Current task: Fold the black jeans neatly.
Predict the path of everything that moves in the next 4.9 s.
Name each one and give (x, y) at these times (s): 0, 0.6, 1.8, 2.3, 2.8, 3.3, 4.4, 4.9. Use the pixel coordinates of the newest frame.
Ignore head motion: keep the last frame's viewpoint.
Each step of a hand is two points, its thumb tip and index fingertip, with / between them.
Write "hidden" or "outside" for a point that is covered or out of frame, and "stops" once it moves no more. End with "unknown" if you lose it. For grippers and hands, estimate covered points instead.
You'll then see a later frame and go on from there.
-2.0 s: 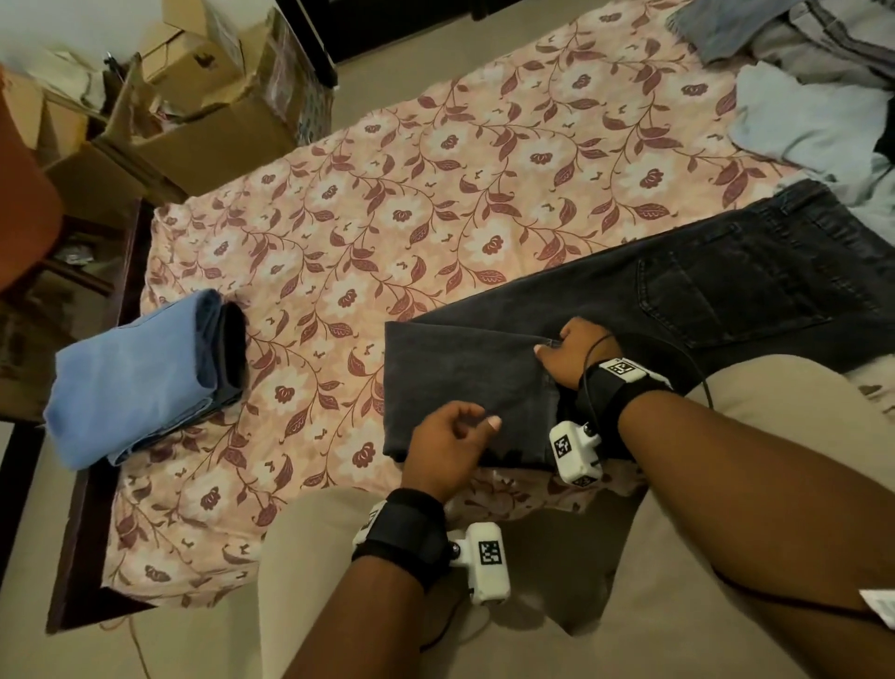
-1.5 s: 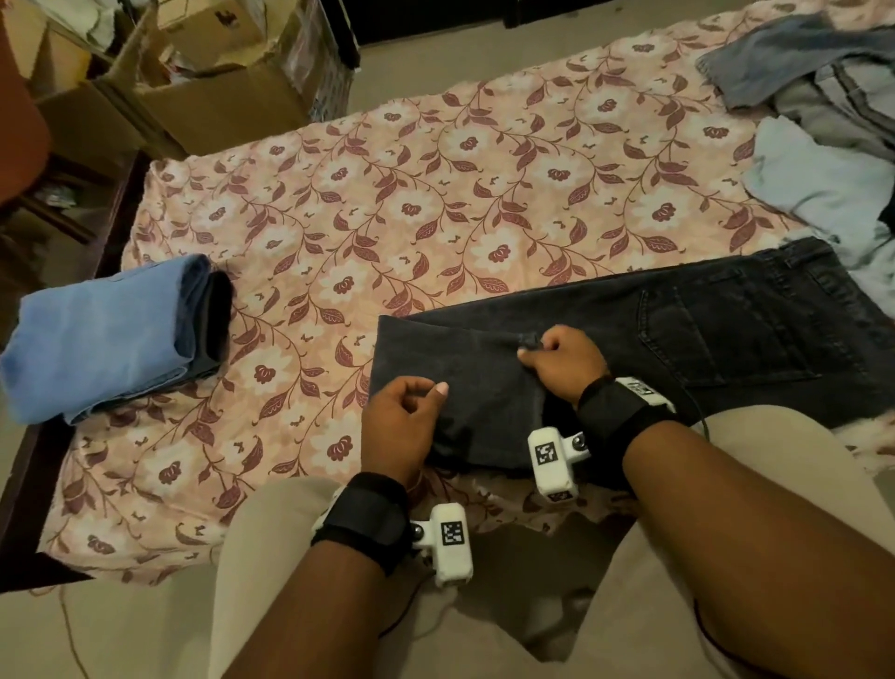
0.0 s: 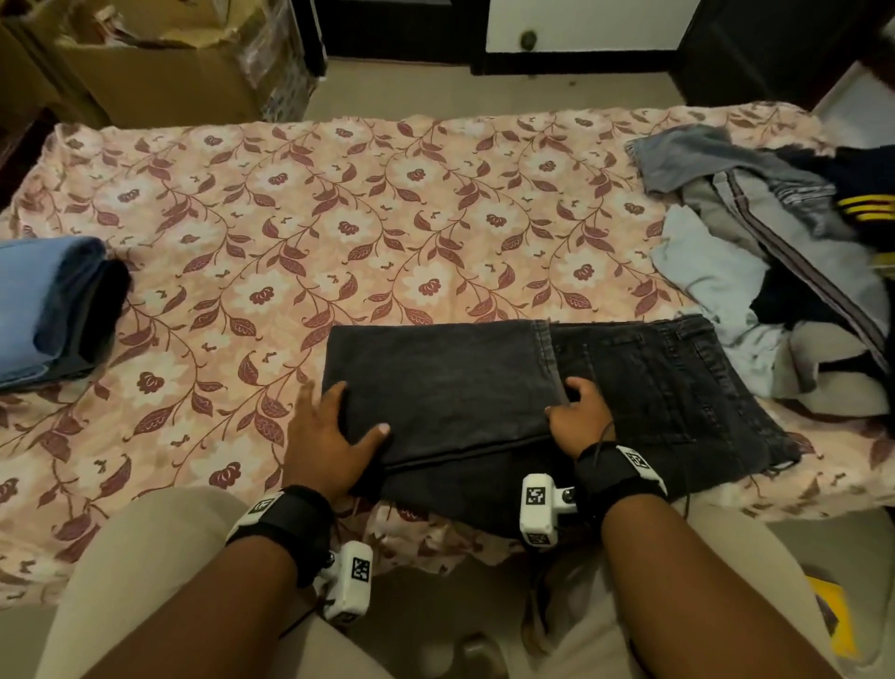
black jeans: (538, 406) (482, 419) (484, 406) (486, 414) (485, 427) (471, 430) (557, 425) (546, 430)
left hand: (386, 426)/(342, 383) (246, 405)/(232, 404) (388, 442)/(359, 352) (354, 407)/(314, 348) (316, 440)/(273, 406) (279, 439)/(267, 451) (449, 486)/(439, 437) (412, 510)/(414, 498)
right hand: (549, 406)/(565, 379) (478, 426)/(498, 388) (390, 395)/(423, 331) (391, 423)/(441, 356) (420, 471)/(456, 404) (543, 456)/(556, 419) (536, 458)/(537, 454) (533, 483)/(537, 441)

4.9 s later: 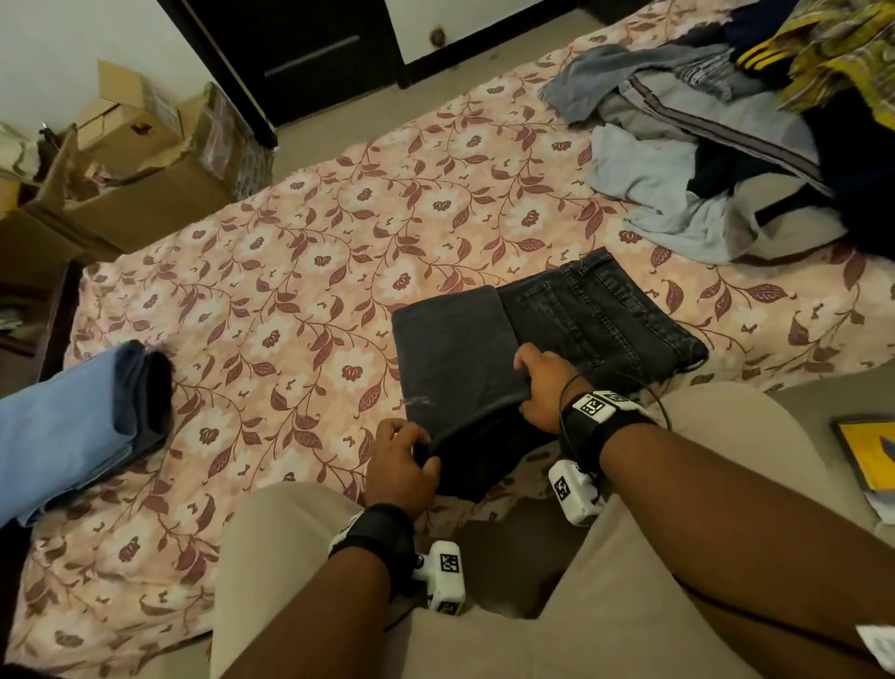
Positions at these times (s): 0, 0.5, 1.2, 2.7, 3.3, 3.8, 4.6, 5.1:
black jeans: (520, 357) (521, 364) (522, 355) (523, 348) (517, 363) (566, 342) (598, 330) (588, 345)
left hand: (431, 460)/(428, 448) (425, 484)/(421, 471) (470, 439)/(458, 402) (478, 446)/(456, 403) (437, 430)/(435, 435) (499, 382)/(508, 365) (529, 433)/(529, 403) (466, 430)/(464, 407)
right hand: (526, 405)/(517, 370) (535, 412)/(530, 401) (527, 395)/(533, 365) (485, 446)/(497, 364) (520, 466)/(525, 392) (503, 388)/(509, 356) (663, 353)/(663, 349) (615, 339)/(616, 345)

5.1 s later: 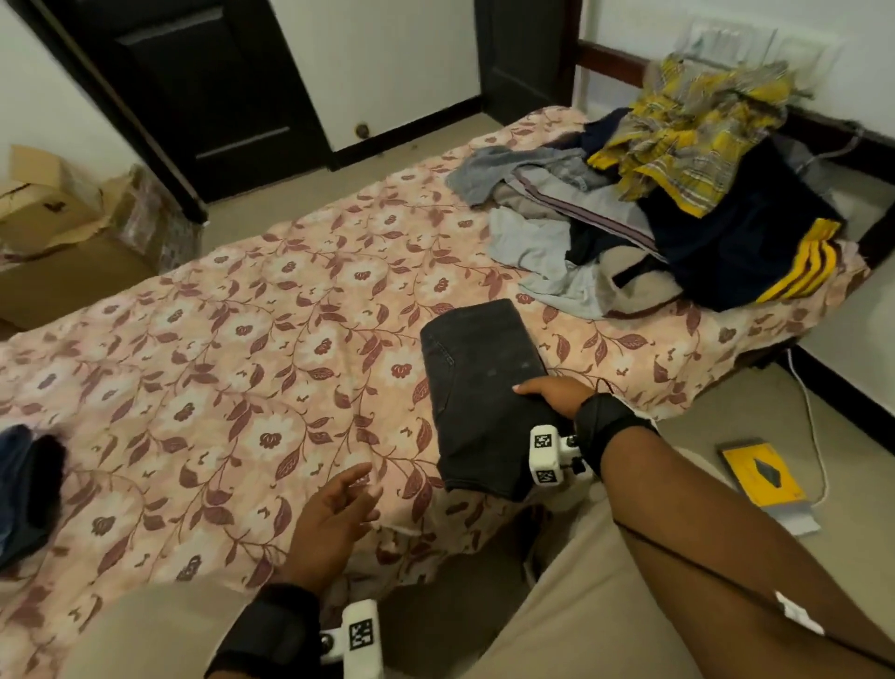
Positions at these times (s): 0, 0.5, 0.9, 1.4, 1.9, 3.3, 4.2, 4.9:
black jeans: (487, 395) (351, 400) (274, 502) (301, 493) (314, 493) (322, 486) (318, 490) (303, 494)
left hand: (374, 485)/(372, 463) (261, 550)/(264, 530) (194, 620)/(204, 617) (237, 552)/(243, 557) (270, 591)/(272, 596) (210, 481)/(222, 500) (318, 475)/(288, 448) (252, 496)/(203, 495)
right hand: (508, 388)/(512, 394) (337, 403)/(382, 386) (232, 594)/(235, 613) (380, 468)/(412, 472) (402, 476)/(420, 457) (372, 383)/(386, 398) (318, 477)/(338, 412) (321, 463)/(336, 399)

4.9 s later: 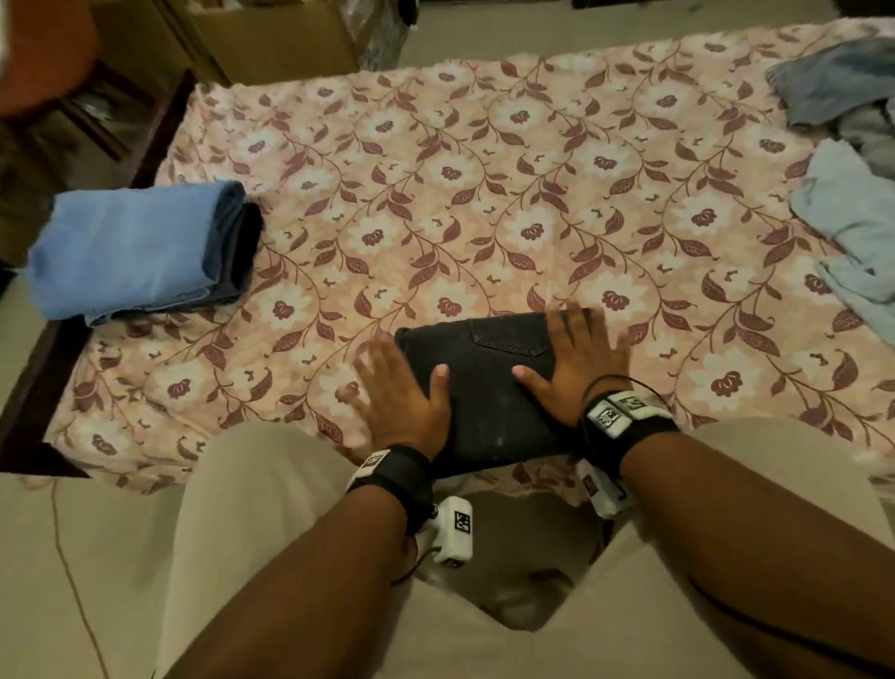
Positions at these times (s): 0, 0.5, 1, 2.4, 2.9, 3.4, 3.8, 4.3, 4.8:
black jeans: (489, 389) (496, 395) (498, 395) (507, 404) (503, 404) (505, 400) (506, 386) (504, 387) (496, 387)
left hand: (438, 364)/(389, 336) (430, 435)/(384, 415) (494, 496)/(470, 424) (428, 458)/(415, 463) (368, 444)/(373, 437) (390, 352)/(390, 353) (399, 328)/(404, 347) (383, 330)/(393, 356) (491, 374)/(460, 329)
right hand: (514, 366)/(550, 305) (511, 425)/(551, 360) (512, 476)/(538, 388) (616, 428)/(628, 452) (618, 423)/(630, 443) (639, 318)/(654, 346) (597, 307)/(606, 336) (599, 307)/(602, 320) (505, 380)/(534, 322)

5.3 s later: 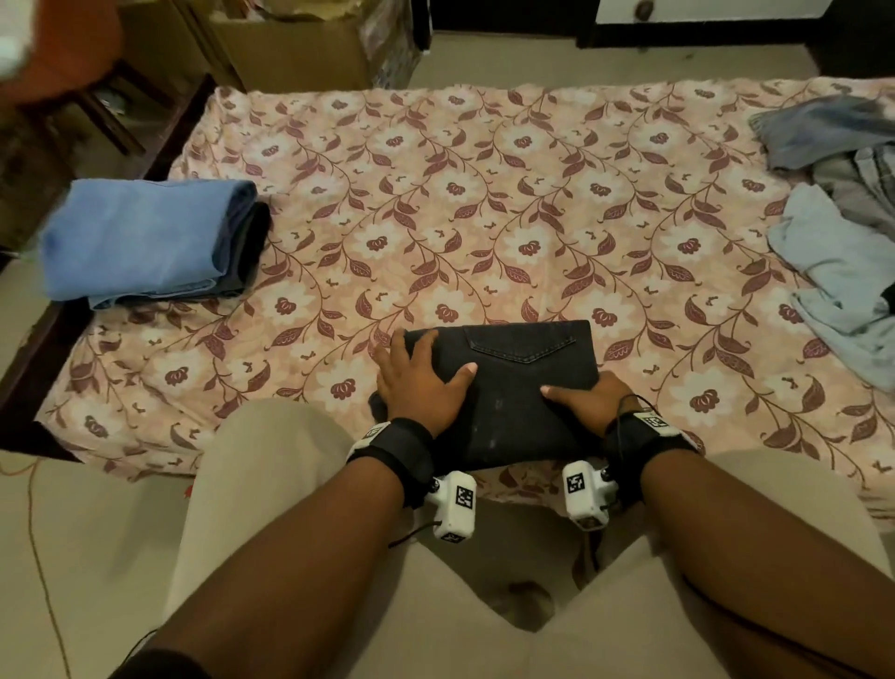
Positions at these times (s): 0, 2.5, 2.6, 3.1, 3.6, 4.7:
black jeans: (492, 392) (48, 337) (81, 358) (65, 359) (100, 354) (148, 399)
left hand: (470, 361)/(432, 333) (80, 368)/(120, 379) (107, 374)/(144, 386) (67, 382)/(113, 377) (83, 373)/(63, 414) (453, 466)/(442, 449)
right hand: (537, 388)/(572, 379) (403, 454)/(434, 453) (421, 455)/(451, 453) (436, 454)/(440, 454) (430, 445)/(434, 455) (425, 440)/(440, 443)

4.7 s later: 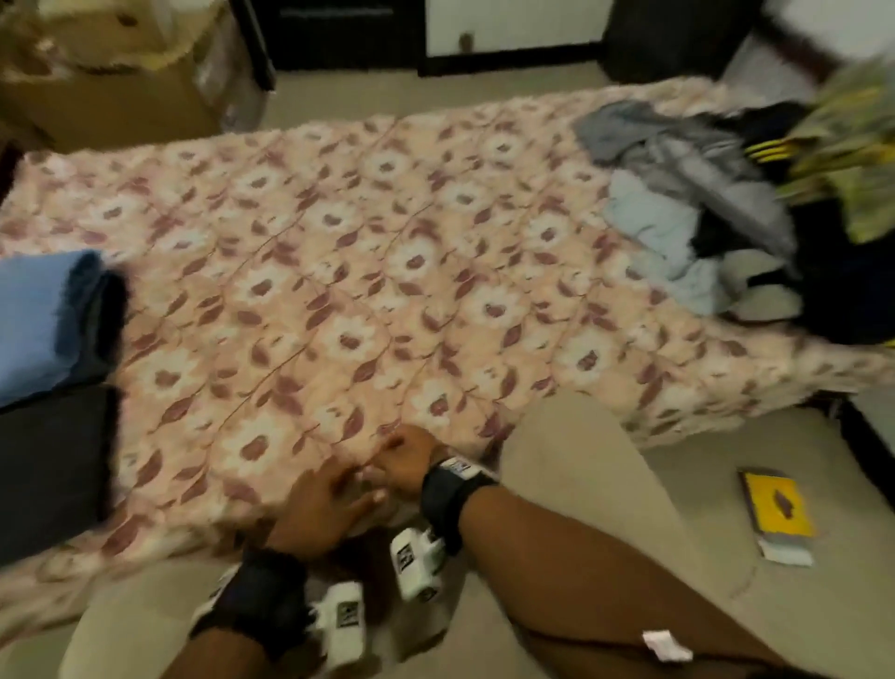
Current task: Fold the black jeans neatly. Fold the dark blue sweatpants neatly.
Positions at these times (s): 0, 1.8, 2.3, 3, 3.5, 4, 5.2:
dark blue sweatpants with yellow stripes: (839, 266) (839, 266) outside (544, 333) (508, 347) (546, 318) (474, 244)
left hand: (389, 484)/(376, 473) (850, 314)/outside outside (418, 411)/(412, 409) (462, 453)/(451, 441) (498, 424)/(508, 415) outside
right hand: (355, 467)/(372, 467) (789, 343)/(807, 367) (757, 304)/(750, 327) (591, 405)/(578, 408) (517, 426)/(537, 431) (512, 426)/(512, 402) (755, 156)/(682, 172)

